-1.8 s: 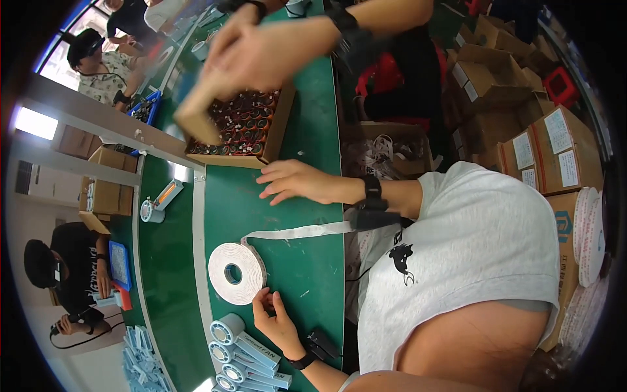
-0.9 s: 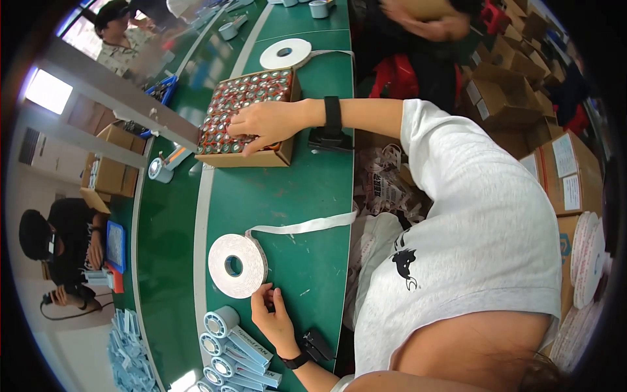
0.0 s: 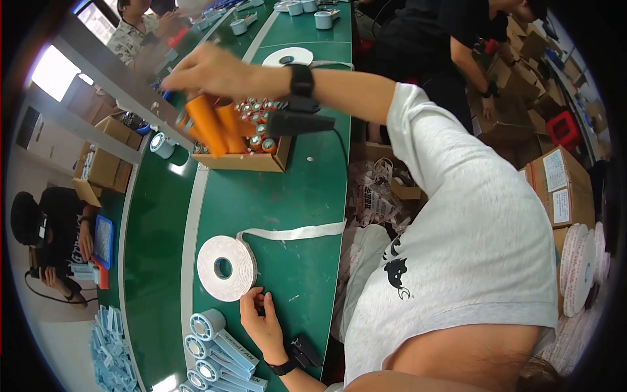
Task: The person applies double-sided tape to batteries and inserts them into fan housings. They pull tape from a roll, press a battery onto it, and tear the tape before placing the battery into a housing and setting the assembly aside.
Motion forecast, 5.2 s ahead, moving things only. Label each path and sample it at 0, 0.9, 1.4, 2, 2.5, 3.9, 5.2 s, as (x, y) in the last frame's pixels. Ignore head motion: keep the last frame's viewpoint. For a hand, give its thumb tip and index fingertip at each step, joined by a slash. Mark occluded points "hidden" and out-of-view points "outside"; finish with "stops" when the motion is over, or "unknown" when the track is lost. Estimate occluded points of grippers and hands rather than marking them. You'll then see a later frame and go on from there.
white double-sided tape roll: (225, 268) (225, 268) (225, 268) (225, 268) (227, 269) (214, 299) (211, 308)
bunch of orange batteries: (218, 125) (250, 194) (250, 194) (250, 194) (250, 194) hidden hidden
bunch of orange batteries: hidden (240, 133) (230, 127) (213, 187) (227, 201) hidden hidden
orange battery: hidden hidden hidden hidden hidden (237, 226) (215, 267)
left hand: (266, 297)/(261, 292) (267, 297)/(262, 292) (264, 295)/(260, 291) (263, 294)/(258, 289) (249, 280)/(227, 275) (248, 295)/(215, 298) (248, 295)/(213, 299)
right hand: (163, 92)/(188, 100) (215, 133)/(231, 121) (206, 115)/(219, 111) (172, 162)/(193, 160) (210, 183)/(214, 169) (236, 251)/(229, 236) (202, 274)/(196, 269)

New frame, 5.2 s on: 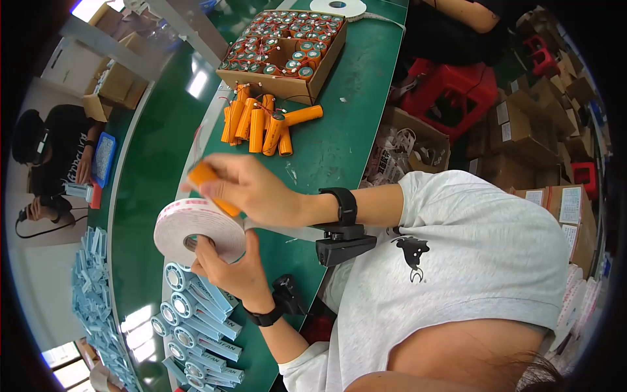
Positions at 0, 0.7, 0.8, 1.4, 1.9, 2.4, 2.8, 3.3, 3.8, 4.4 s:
white double-sided tape roll: (199, 235) (259, 191) stops
orange battery: (215, 189) (254, 124) (264, 169) (242, 222) (243, 261) (244, 258) (244, 256) (245, 254) (258, 240) (258, 246)
light blue fan housing: (209, 283) (209, 283) (210, 267) (234, 256) (217, 256) (213, 262) (211, 267) (234, 258) (235, 251) (241, 255)
left hand: (241, 230)/(203, 227) (228, 223)/(213, 202) (185, 258)/(174, 228) (229, 276)/(218, 253) (233, 265)/(227, 255) (213, 259)/(205, 246) (223, 276)/(204, 248) (222, 267)/(210, 238) (224, 265)/(214, 239) (230, 257)/(226, 258)
right hand: (198, 195)/(193, 189) (251, 124)/(215, 113) (267, 182)/(227, 163) (251, 232)/(231, 227) (252, 268)/(241, 263) (234, 265)/(231, 259) (224, 267)/(221, 263) (244, 255)/(230, 253) (264, 241)/(252, 245) (247, 249)/(237, 246)

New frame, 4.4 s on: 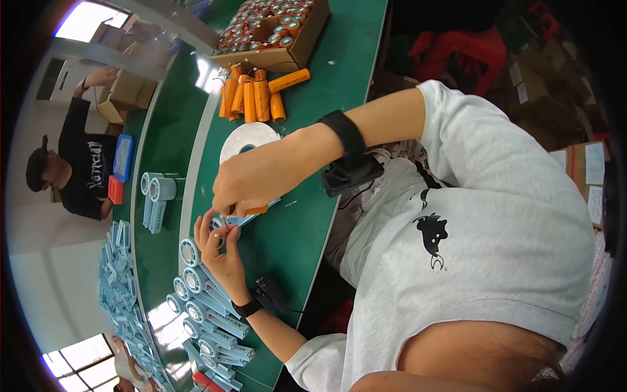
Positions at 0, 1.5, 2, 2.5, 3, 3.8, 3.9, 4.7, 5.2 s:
white double-sided tape roll: (249, 145) (249, 145) (249, 145) (249, 145) (249, 145) (183, 172) (172, 185) (191, 196) (202, 189)
orange battery: (253, 209) hidden hidden hidden (240, 1) stops
orange battery: (289, 80) (289, 80) (289, 80) (289, 80) (289, 80) (246, 134) (247, 134) (235, 95) (250, 121)
light blue fan housing: (235, 218) (165, 119) (146, 92) (170, 59) outside stops
pair of light blue fan housings: (157, 197) (157, 197) (158, 134) (171, 131) (208, 225) (201, 243) (201, 243) hidden hidden
left hand: (236, 228)/(232, 229) (140, 190)/(120, 170) (175, 173)/(145, 158) (185, 175)/(166, 182) (226, 227)/(190, 246) (232, 175)/(181, 176) (222, 181)/(171, 188) (236, 192)/(192, 198) (245, 188)/(201, 191)
right hand: (242, 213)/(233, 210) (176, 142)/(179, 150) (155, 124)/(158, 121) (159, 96)/(161, 91) (277, 94)/(276, 91) (233, 165)/(244, 158) (228, 166)/(238, 162) (228, 104)/(239, 84) (251, 134)/(234, 112)

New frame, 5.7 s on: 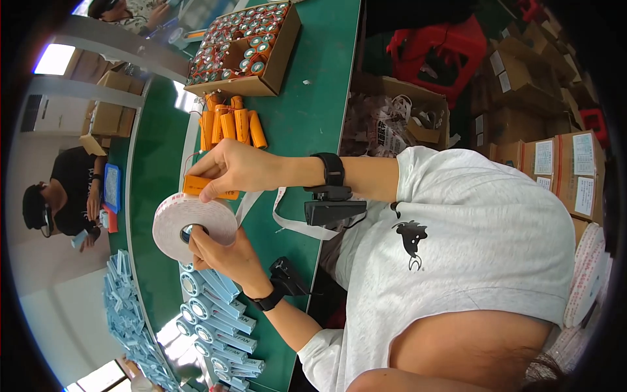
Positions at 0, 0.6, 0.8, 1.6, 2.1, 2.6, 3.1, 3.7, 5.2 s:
white double-sided tape roll: (194, 228) (196, 218) (202, 208) (246, 184) (246, 184) (246, 184) (246, 184) (246, 184) (192, 228)
orange battery: (211, 188) (197, 162) (195, 140) (239, 172) (238, 223) (251, 237) (219, 214) (180, 182) (177, 111)
light blue fan housing: hidden hidden hidden (238, 234) (253, 240) (253, 262) (244, 263) (166, 191) (168, 132)
left hand: (235, 224)/(198, 224) (234, 211)/(200, 215) (249, 196)/(211, 205) (238, 261)/(218, 237) (246, 247)/(241, 239) (236, 243)/(234, 245) (238, 250)/(219, 237) (162, 211)/(137, 192) (227, 218)/(199, 227)
right hand: (207, 204)/(191, 190) (181, 171)/(173, 161) (182, 120)/(180, 112) (254, 188)/(228, 172) (236, 226)/(218, 207) (258, 230)/(247, 231) (253, 232)/(251, 227) (184, 182)/(186, 177) (232, 206)/(235, 192)

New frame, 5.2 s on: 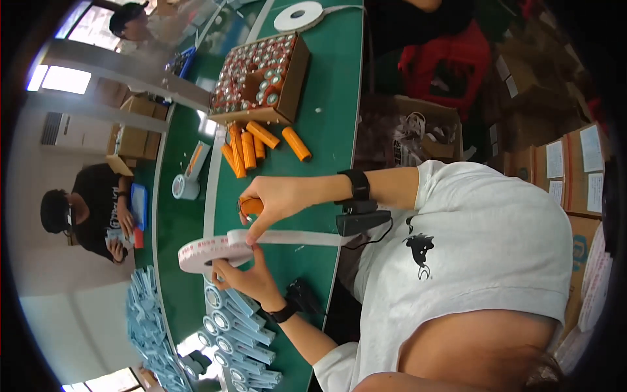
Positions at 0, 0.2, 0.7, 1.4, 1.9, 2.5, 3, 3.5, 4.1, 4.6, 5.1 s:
white double-sided tape roll: (216, 255) (214, 265) (204, 286) (219, 268) (259, 216) (260, 204) stops
orange battery: (252, 207) (248, 218) (241, 189) (212, 234) (236, 110) (254, 219) hidden hidden hidden (252, 268) (280, 258)
light blue fan housing: (226, 292) (226, 292) (226, 292) (226, 292) (226, 292) (249, 270) (238, 274) (242, 282) (237, 282) (248, 275) (262, 275)
left hand: (249, 245)/(223, 254) (249, 252)/(218, 260) (231, 271)/(200, 291) (255, 253)/(235, 269) (257, 240)/(251, 229) (247, 285)/(232, 267) (248, 275)/(244, 269) (238, 277)/(227, 268) (253, 274)/(247, 266) (246, 271)/(244, 269) (236, 272)/(231, 268)
right hand: (252, 235)/(254, 222) (245, 252)/(250, 243) (240, 209)/(238, 200) (201, 223)/(198, 223) (226, 95)/(207, 95) (259, 225)/(236, 219) (255, 266)/(247, 263) (247, 272)/(242, 269) (267, 260)/(261, 259) (257, 256)/(245, 253) (244, 267)/(242, 263)

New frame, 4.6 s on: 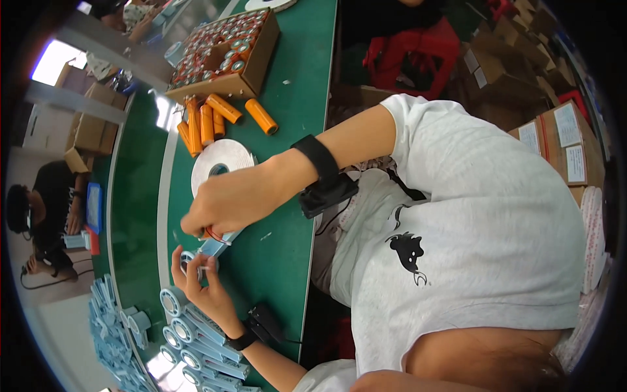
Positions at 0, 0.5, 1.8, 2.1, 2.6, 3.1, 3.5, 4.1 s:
white double-sided tape roll: (221, 171) (221, 171) (221, 171) (221, 171) (221, 171) (221, 171) (228, 173) (160, 233)
orange battery: (210, 233) (250, 215) (135, 143) (160, 100) (160, 100) (160, 100) (160, 100) hidden
orange battery: (261, 116) (261, 116) (261, 116) (261, 116) (261, 116) (261, 116) (280, 106) (255, 173)
light blue fan housing: (206, 253) (223, 246) (125, 147) (148, 101) stops
pair of light blue fan housings: (136, 325) (136, 325) (136, 325) (126, 286) (123, 262) (173, 257) (185, 255) (185, 255)
left hand: (206, 261)/(202, 258) (193, 261)/(188, 257) (138, 179)/(122, 170) (124, 254)/(102, 227) (136, 290)/(118, 285) (197, 270)/(174, 293) (253, 208)/(217, 181) (207, 229)/(161, 241)
right hand: (218, 235)/(203, 232) (202, 253)/(200, 249) (202, 135)/(188, 127) (302, 92)/(295, 89) (306, 91)/(301, 89) (250, 114)/(269, 104) (285, 118)/(287, 111) (242, 199)/(251, 195)

